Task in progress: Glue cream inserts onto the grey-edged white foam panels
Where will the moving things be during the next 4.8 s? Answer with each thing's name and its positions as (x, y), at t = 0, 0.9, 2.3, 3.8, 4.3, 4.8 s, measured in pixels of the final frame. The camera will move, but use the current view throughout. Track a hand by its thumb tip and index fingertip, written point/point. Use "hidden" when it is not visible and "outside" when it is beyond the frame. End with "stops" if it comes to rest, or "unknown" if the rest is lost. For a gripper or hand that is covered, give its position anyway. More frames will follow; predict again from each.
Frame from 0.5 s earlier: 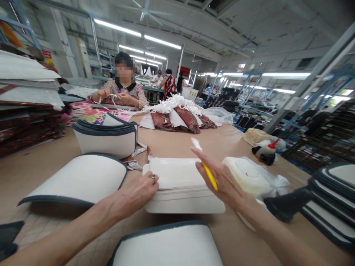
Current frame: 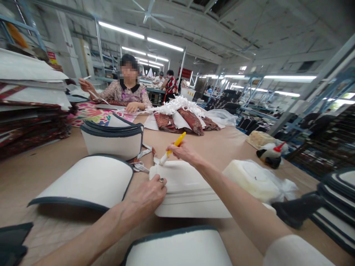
yellow-handled glue brush: (173, 148) (222, 165) outside outside (276, 258) (258, 255)
cream insert sheet: (180, 176) (187, 167) outside outside outside outside
left hand: (158, 193)/(163, 194) (160, 179)/(161, 182) outside outside outside outside
right hand: (169, 148)/(168, 152) (225, 176)/(211, 163) outside/(260, 222) (259, 263)/(255, 231) (255, 250)/(252, 236) (244, 253)/(240, 241)

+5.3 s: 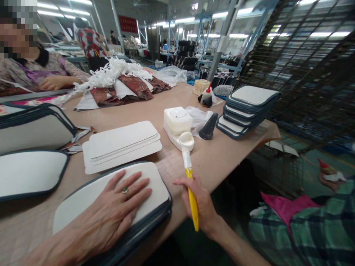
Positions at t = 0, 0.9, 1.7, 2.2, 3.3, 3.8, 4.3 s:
yellow-handled glue brush: (190, 186) (168, 191) (153, 189) (143, 188) (153, 178) (142, 193) (116, 208)
cream insert sheet: (111, 203) (105, 224) (105, 224) (105, 224) (93, 227) (85, 233) (67, 250)
left hand: (132, 208)/(153, 195) (126, 216)/(144, 191) (109, 240)/(109, 204) (74, 254)/(74, 216) (35, 257)/(32, 227) outside outside
right hand: (184, 188)/(174, 184) (160, 205)/(153, 207) unknown

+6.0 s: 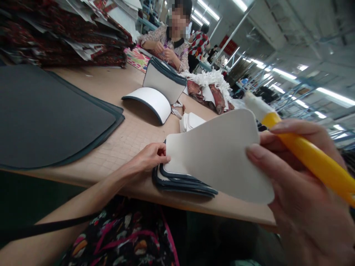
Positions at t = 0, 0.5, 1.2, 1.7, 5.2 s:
yellow-handled glue brush: (297, 144) (292, 134) (266, 152) (263, 154) (238, 171)
cream insert sheet: (214, 154) (210, 142) (208, 154) (208, 156) (196, 160)
left hand: (170, 160)/(165, 159) (165, 155)/(159, 154) (168, 159)/(164, 154) (168, 160)/(165, 155) unknown
right hand: (247, 149)/(279, 132) (258, 129)/(275, 120) (244, 149)/(255, 143) (243, 154)/(252, 146) (229, 167)/(231, 164)

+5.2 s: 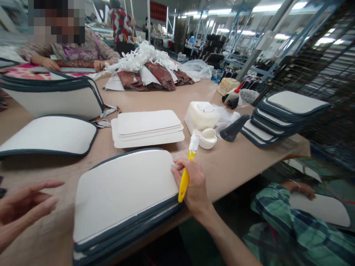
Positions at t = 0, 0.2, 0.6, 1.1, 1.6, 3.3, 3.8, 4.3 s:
yellow-handled glue brush: (188, 167) (184, 181) (174, 176) (170, 172) (175, 169) hidden hidden (142, 161)
cream insert sheet: (128, 191) (133, 188) (117, 187) stops
curved grey-edged white foam panel: (50, 136) (50, 136) (50, 136) (50, 136) (50, 136) (50, 136) (32, 157) outside
right hand: (176, 168)/(175, 164) (171, 180)/(165, 177) (163, 185)/(157, 182) (161, 180)/(157, 180) (168, 177)/(159, 173) unknown

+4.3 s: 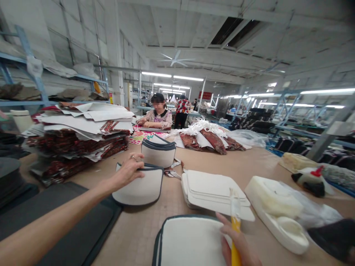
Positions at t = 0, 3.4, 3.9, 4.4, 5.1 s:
yellow-handled glue brush: (236, 225) outside outside (288, 177) (224, 155)
curved grey-edged white foam panel: (139, 186) (141, 171) stops
right hand: (225, 238)/(221, 230) (349, 234)/(347, 245) (347, 263)/(329, 251) (275, 173)/(272, 175) (218, 153)/(216, 153)

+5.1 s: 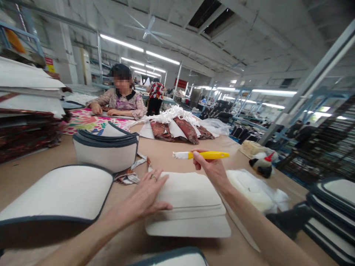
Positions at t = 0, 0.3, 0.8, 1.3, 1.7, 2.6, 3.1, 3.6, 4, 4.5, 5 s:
yellow-handled glue brush: (201, 155) (230, 189) (225, 175) (240, 194) (230, 184) (235, 149) (207, 165) (206, 167) (206, 168) (180, 156) (188, 161)
stack of cream inserts: (187, 199) (187, 199) (186, 193) (186, 196) (179, 199) (189, 182) (178, 190) (180, 192) (177, 194) (179, 196) (179, 196)
left hand: (170, 205)/(168, 179) (169, 182)/(169, 174) (167, 174)/(172, 165) (149, 190)/(145, 169) (142, 201)/(145, 186) (160, 164)/(149, 144) (156, 162)/(150, 158) (160, 186)/(158, 177) (159, 210)/(156, 179) (159, 205)/(166, 196) (159, 205)/(166, 196)
right hand: (194, 152)/(191, 151) (218, 192)/(212, 184) (214, 184)/(214, 165) (222, 200)/(224, 194) (215, 200)/(217, 172) (217, 157)/(223, 140) (198, 172)/(198, 164) (196, 174)/(197, 164) (200, 169)/(198, 165) (171, 154)/(173, 160) (183, 161)/(185, 166)

